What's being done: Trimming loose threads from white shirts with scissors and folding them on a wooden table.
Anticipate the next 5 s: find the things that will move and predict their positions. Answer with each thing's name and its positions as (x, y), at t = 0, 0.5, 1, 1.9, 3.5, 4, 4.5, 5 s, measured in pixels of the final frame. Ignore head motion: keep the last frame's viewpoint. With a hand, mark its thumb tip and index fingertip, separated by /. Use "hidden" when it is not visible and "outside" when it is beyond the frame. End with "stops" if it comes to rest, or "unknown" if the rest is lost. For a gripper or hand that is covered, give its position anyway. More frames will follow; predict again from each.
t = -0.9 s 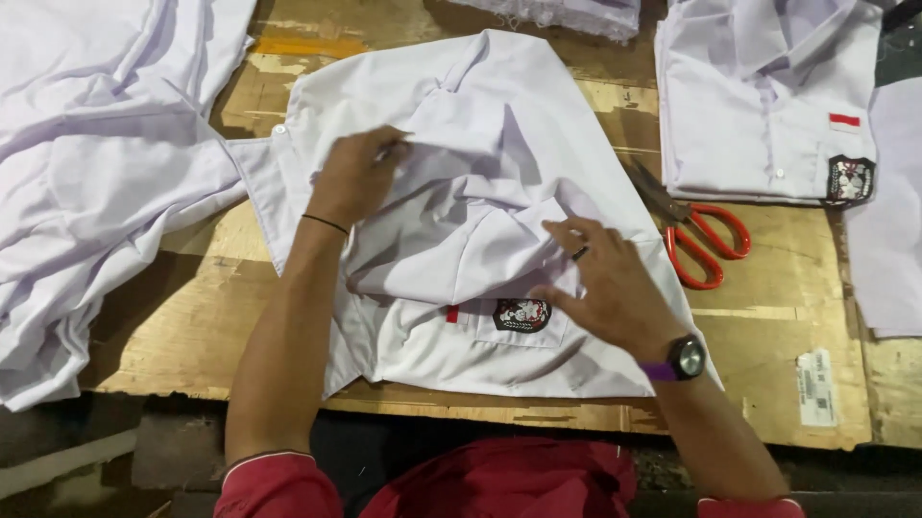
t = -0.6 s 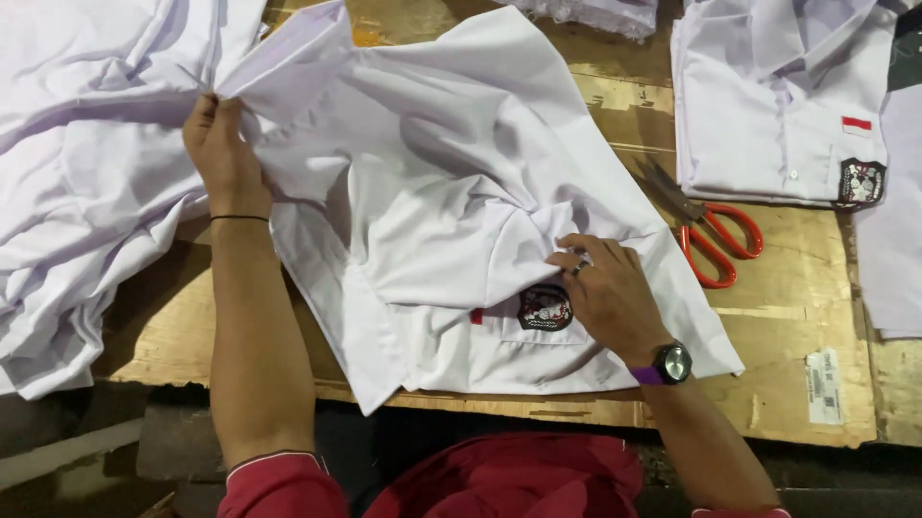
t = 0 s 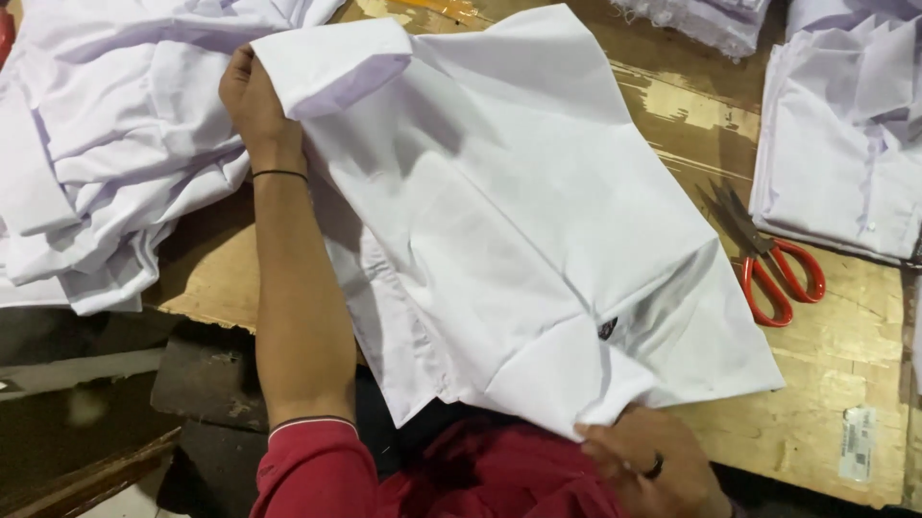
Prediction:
white short-sleeved shirt with pocket badge: (497, 230) (496, 244) (507, 255) (507, 249) (537, 219) (559, 208) (594, 191) (550, 214)
left hand: (273, 53)/(280, 49) (292, 54)/(307, 74) (296, 66)/(315, 80) (303, 69)/(312, 79) (349, 75)/outside unknown
right hand: (594, 456)/(589, 436) (532, 330)/(519, 297) (381, 187)/(384, 182) (765, 89)/(765, 115) (709, 33)/(710, 45) unknown

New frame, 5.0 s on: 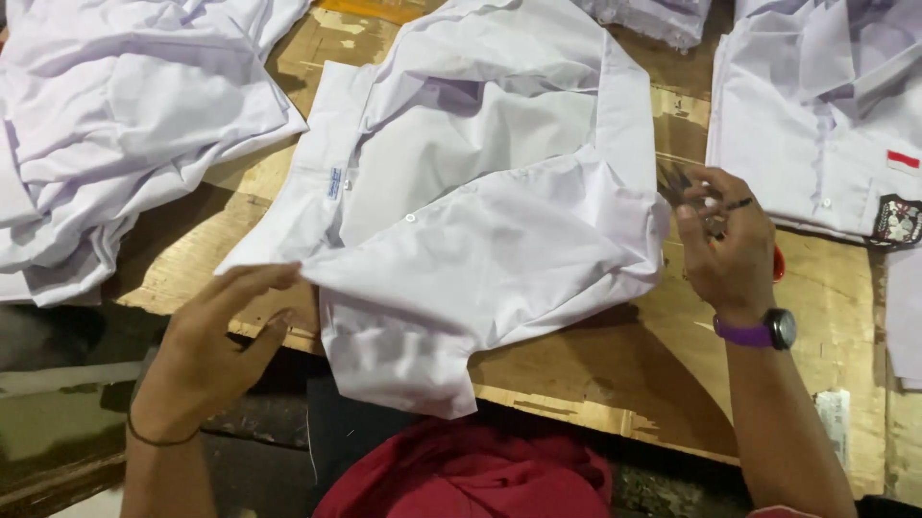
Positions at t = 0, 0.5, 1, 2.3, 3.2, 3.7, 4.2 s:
white short-sleeved shirt with pocket badge: (468, 194) (477, 199) (464, 207) (443, 216) (429, 261) (451, 261) (462, 276)
left hand: (289, 317)/(298, 272) (248, 300)/(258, 247) (259, 319)/(269, 318) (280, 223)/(256, 177) (274, 221)/(287, 181) (336, 105)/(381, 82) (398, 118)/(412, 51)
right hand: (685, 208)/(688, 173) (674, 249)/(682, 258) (555, 298)/(561, 258) (540, 370)/(538, 361) (619, 270)/(618, 245) (582, 451)/(590, 452) (599, 515)/(594, 512)

